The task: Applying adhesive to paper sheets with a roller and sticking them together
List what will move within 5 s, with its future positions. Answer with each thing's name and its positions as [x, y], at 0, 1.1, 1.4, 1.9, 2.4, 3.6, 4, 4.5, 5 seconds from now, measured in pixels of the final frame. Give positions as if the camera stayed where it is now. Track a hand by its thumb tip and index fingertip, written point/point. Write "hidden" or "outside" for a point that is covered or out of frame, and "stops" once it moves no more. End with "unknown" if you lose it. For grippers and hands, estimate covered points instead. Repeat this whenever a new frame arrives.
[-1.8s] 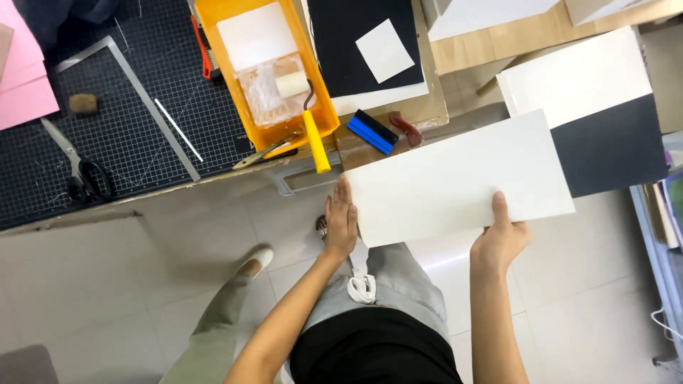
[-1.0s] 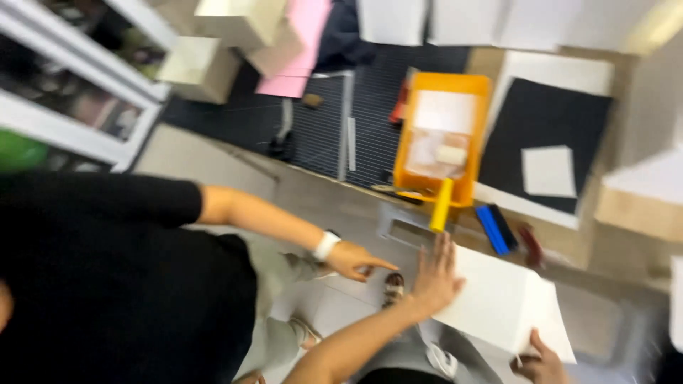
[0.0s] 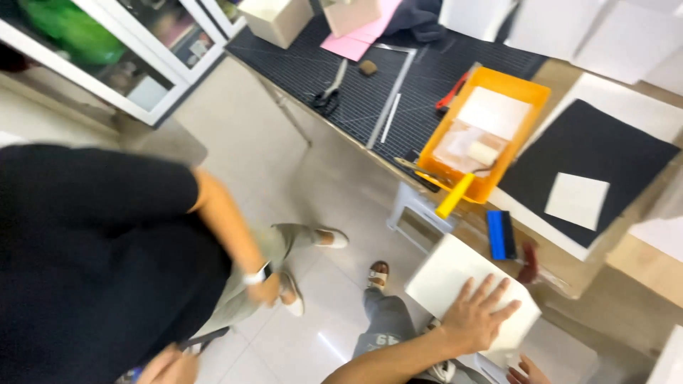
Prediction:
white paper sheet: [472, 294] [487, 297] [480, 296] [475, 293] [468, 287] [474, 292] [474, 291] [474, 289] [472, 298]
blue squeegee: [501, 235] [501, 235] [501, 235] [501, 235] [501, 235] [457, 244] [454, 291] [484, 334] [490, 274]
left hand: [500, 325]/[520, 301] [458, 267]/[447, 231] [447, 256]/[446, 263] [459, 230]/[455, 238] [406, 302]/[402, 298] [429, 302]/[432, 255] [427, 303]/[433, 256] [427, 295]/[432, 254] [460, 280]/[443, 249]
right hand: [515, 364]/[523, 350] [542, 313]/[549, 303] [479, 270]/[487, 259] [480, 268]/[484, 260] [486, 259]/[490, 252] [455, 248]/[463, 232] [445, 298]/[450, 293] [476, 330]/[497, 336] [488, 275]/[496, 266]

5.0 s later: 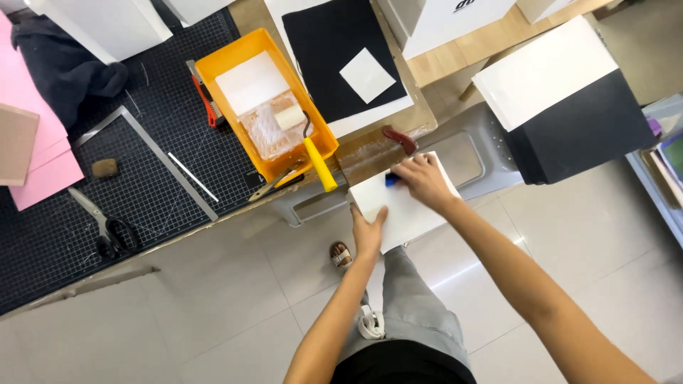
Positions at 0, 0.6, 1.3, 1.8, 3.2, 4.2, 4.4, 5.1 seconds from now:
white paper sheet: [406, 203] [407, 201] [411, 199] [410, 194] [405, 200] [420, 186] [413, 196] [407, 204]
blue squeegee: [394, 178] [354, 192] [363, 211] [371, 189] [413, 220] [395, 171] stops
left hand: [388, 206]/[352, 202] [384, 202]/[353, 200] [370, 179]/[365, 199] [350, 170]/[378, 177] [353, 207]/[347, 200] [416, 180]/[405, 172] [391, 179]/[387, 162] [389, 181]/[404, 155]
right hand: [395, 181]/[391, 170] [352, 198]/[347, 182] [370, 210]/[365, 209] [371, 197]/[371, 184] [415, 229]/[416, 213] [403, 190]/[400, 174] [413, 217]/[431, 192] [405, 220]/[426, 193]

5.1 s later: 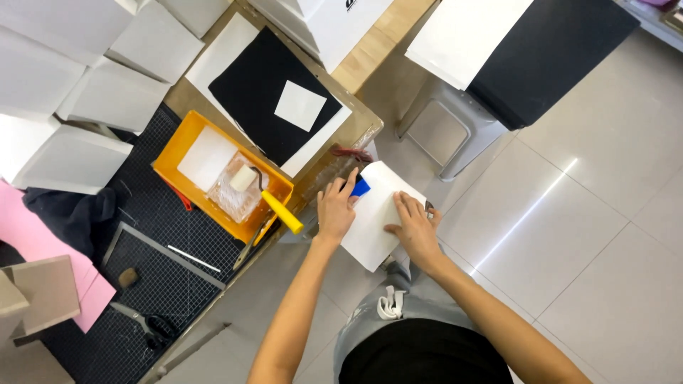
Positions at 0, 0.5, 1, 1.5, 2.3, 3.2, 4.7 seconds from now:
blue squeegee: [357, 187] [323, 219] [371, 185] [343, 218] [389, 244] [417, 196] [434, 201]
left hand: [356, 199]/[357, 170] [324, 234]/[312, 209] [371, 240]/[333, 236] [369, 237]/[333, 235] [386, 259]/[336, 242] [385, 256]/[334, 239] [408, 219]/[413, 196]
right hand: [385, 230]/[395, 196] [385, 230]/[394, 201] [359, 202]/[355, 182] [328, 232]/[321, 223] [374, 262]/[366, 268] [410, 213]/[403, 204] [431, 212]/[427, 194]

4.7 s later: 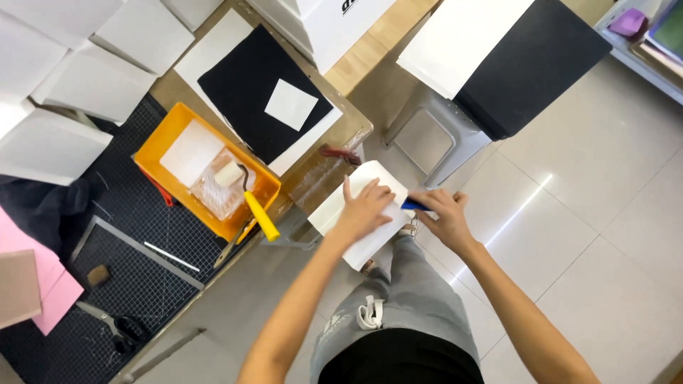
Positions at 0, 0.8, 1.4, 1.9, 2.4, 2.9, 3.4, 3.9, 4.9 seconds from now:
white paper sheet: [361, 215] [360, 222] [366, 202] [354, 219] [304, 276] [282, 292] [289, 293] [299, 282] [298, 278]
beige cardboard box: hidden hidden hidden hidden [357, 223] [330, 249] [339, 241] [352, 224] [359, 220]
blue squeegee: [416, 204] [362, 179] [441, 208] [387, 178] [326, 174] stops
thin wooden glue brush: [233, 244] [233, 244] [233, 244] [233, 244] [232, 239] [204, 191] [221, 178] [371, 131] [412, 209]
left hand: [391, 220]/[395, 197] [367, 213]/[366, 177] [399, 233]/[369, 203] [369, 255]/[332, 251] [334, 279]/[362, 272] [298, 298]/[315, 276] [334, 279]/[330, 264] [392, 206]/[369, 197] [402, 239]/[363, 218]
right hand: [413, 213]/[409, 194] [366, 173]/[360, 166] [422, 185]/[443, 205] [371, 160]/[361, 161] [246, 229]/[234, 225] [190, 199]/[198, 202] [210, 190]/[221, 196] [360, 135]/[358, 146] [411, 218]/[409, 219]

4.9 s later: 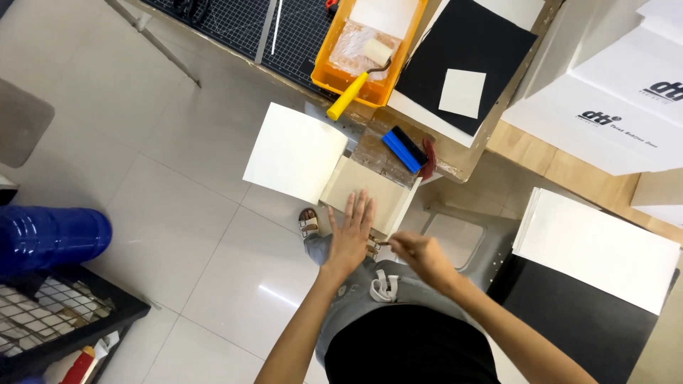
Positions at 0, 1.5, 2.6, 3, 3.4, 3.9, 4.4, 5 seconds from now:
white paper sheet: [295, 154] [297, 158] [304, 152] [314, 149] [301, 176] [310, 175] [307, 176] [304, 166]
blue squeegee: [403, 149] [396, 141] [406, 209] [401, 253] [378, 234] [367, 247] [361, 276] [413, 197]
thin wooden glue brush: [397, 244] [311, 79] stops
left hand: [361, 245]/[372, 200] [359, 226]/[388, 200] [360, 225]/[392, 200] [404, 205]/[416, 203] [394, 216]/[393, 211] [407, 194]/[407, 187] [407, 170]/[415, 183] [389, 236]/[380, 242]
right hand: [390, 245]/[388, 244] [394, 156]/[413, 138] [404, 214]/[413, 200] [433, 238]/[406, 225] [388, 213]/[392, 216] [383, 227]/[387, 232] [385, 257]/[372, 263] [410, 201]/[416, 181]

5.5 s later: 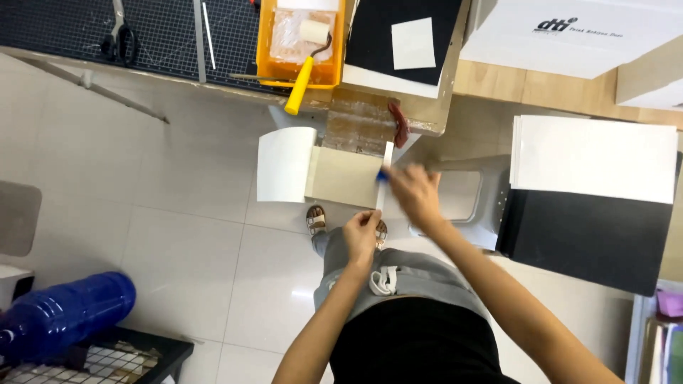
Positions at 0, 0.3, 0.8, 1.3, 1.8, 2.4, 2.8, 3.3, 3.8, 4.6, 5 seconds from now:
blue squeegee: [383, 176] [381, 183] [384, 176] [380, 153] [377, 172] [386, 168] [385, 155] [385, 187] [390, 153] [377, 198] [378, 188]
right hand: [396, 180]/[384, 170] [392, 188]/[381, 179] [394, 182]/[384, 172] [383, 158]/[373, 139] [388, 181]/[377, 165] [394, 176]/[386, 163] [391, 162]/[382, 144] [390, 192]/[379, 179] [397, 160]/[388, 143] [383, 203]/[376, 191] [388, 192]/[380, 183]

